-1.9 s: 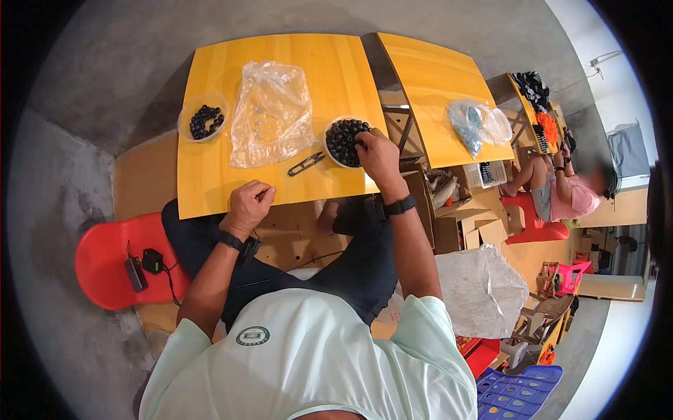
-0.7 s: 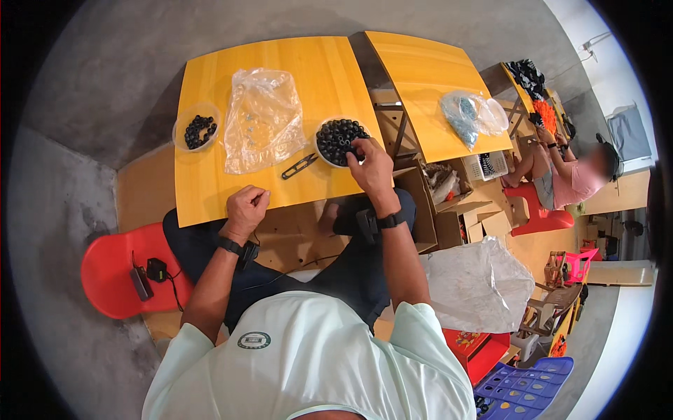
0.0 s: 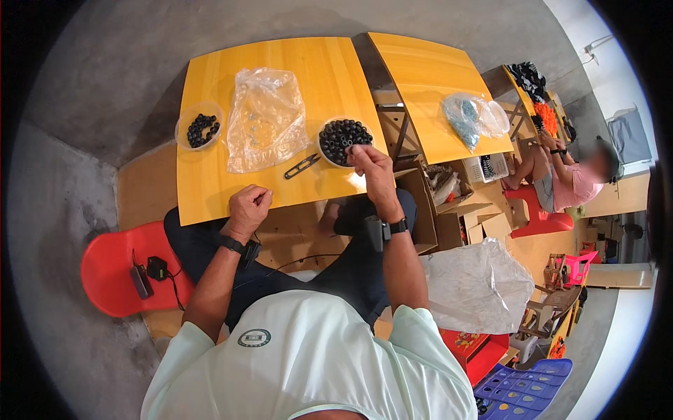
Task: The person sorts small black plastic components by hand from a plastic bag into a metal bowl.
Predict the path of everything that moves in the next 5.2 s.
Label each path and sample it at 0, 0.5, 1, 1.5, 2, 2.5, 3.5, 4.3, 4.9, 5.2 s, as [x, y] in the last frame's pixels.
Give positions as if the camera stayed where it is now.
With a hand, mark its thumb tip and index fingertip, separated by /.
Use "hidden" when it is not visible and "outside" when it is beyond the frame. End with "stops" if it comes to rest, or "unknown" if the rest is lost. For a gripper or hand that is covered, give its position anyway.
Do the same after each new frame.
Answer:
round black plastic cap: [350, 150] [339, 185] [318, 221] [314, 223] [336, 212] [354, 204] stops
left hand: [270, 192]/[266, 195] [275, 194]/[275, 193] [311, 227]/[321, 206] [307, 227]/[314, 214] [322, 226]/[329, 212] [319, 174]/[319, 166] [324, 152]/[325, 145] [248, 139]/[247, 136] [250, 129]/[249, 127] [251, 133]/[248, 130]
right hand: [353, 152]/[351, 153] [349, 183]/[333, 179] [317, 226]/[308, 215] [313, 225]/[306, 217] [329, 217]/[319, 215] [357, 203]/[350, 206] [357, 203]/[349, 206] [361, 203]/[357, 209] stops

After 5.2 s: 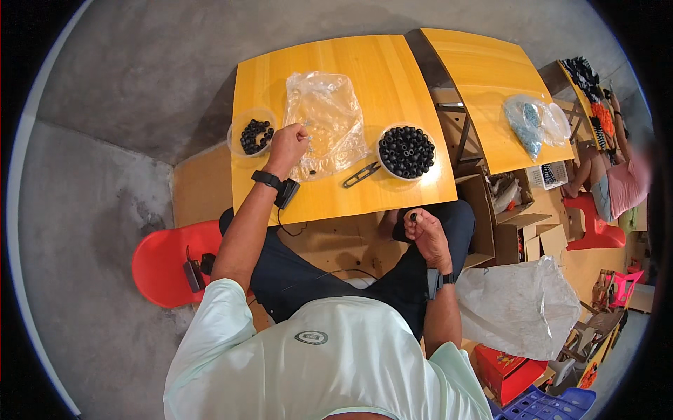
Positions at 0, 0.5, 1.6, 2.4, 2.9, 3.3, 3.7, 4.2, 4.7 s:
round black plastic cap: [414, 217] [414, 218] [413, 218] [376, 231] [370, 232] [366, 233] [368, 233] [389, 230] [375, 235]
small black plastic insert: [313, 173] [313, 173] [313, 173] [313, 173] [313, 173] [313, 173] [313, 173] [312, 168] [360, 232]
left hand: [307, 139]/[304, 136] [305, 126]/[305, 121] [311, 137]/[311, 136] [367, 232]/[372, 225] [364, 238]/[375, 229] [357, 238]/[363, 225] [357, 231]/[360, 221] [311, 171]/[310, 167] [355, 232]/[357, 224]
right hand: [418, 215]/[414, 221] [418, 215]/[414, 220] [418, 216]/[411, 219] [382, 229]/[371, 227] [372, 234]/[362, 232] [373, 232]/[362, 233] [375, 233]/[364, 233] [396, 230]/[386, 232] [382, 235]/[372, 234]

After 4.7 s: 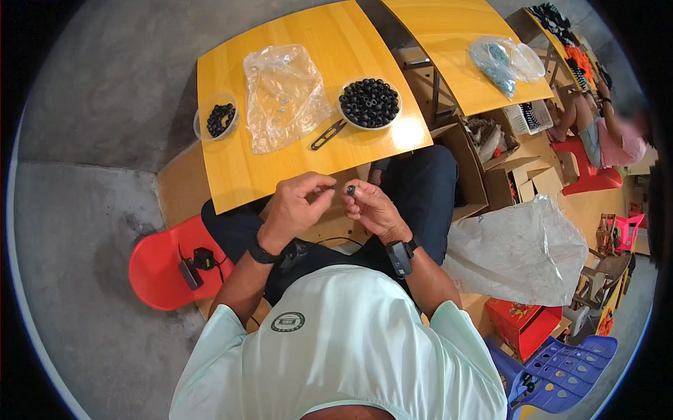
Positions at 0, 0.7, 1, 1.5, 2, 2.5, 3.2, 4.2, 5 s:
left hand: [327, 190]/[329, 181] [335, 196]/[338, 190] [332, 197]/[336, 192] [335, 198]/[339, 190] [339, 201]/[342, 193] [338, 203]/[345, 195] [337, 205]/[339, 201] [350, 195]/[347, 187] [357, 199]/[355, 180]
right hand: [357, 189]/[347, 190] [351, 194]/[341, 192] [349, 194]/[339, 192] [347, 194]/[338, 193] [347, 196]/[335, 194] [345, 198]/[333, 198] [338, 202]/[328, 203] [347, 198]/[332, 198] [358, 191]/[343, 188]

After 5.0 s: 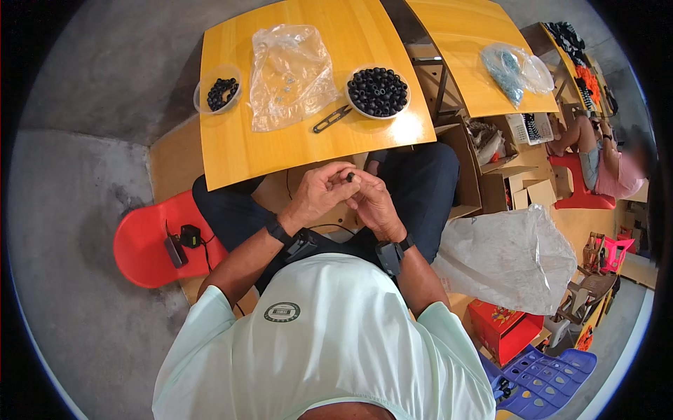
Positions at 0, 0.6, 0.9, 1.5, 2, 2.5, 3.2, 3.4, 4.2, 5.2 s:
round black plastic cap: [350, 177] [372, 172] [383, 176] hidden hidden hidden hidden hidden hidden hidden
left hand: [356, 186]/[354, 168] [305, 155]/[302, 150] [300, 151]/[296, 149] [299, 148]/[296, 149] [299, 147]/[294, 148] [301, 149]/[296, 153] stops
right hand: [357, 179]/[341, 174] [381, 176]/[362, 166] [392, 178]/[376, 170] [486, 181]/[485, 175] [413, 123]/[413, 118] [379, 99]/[382, 90] [400, 89]/[386, 87] [394, 94]/[380, 87] [361, 98]/[368, 93] [360, 96]/[365, 93]

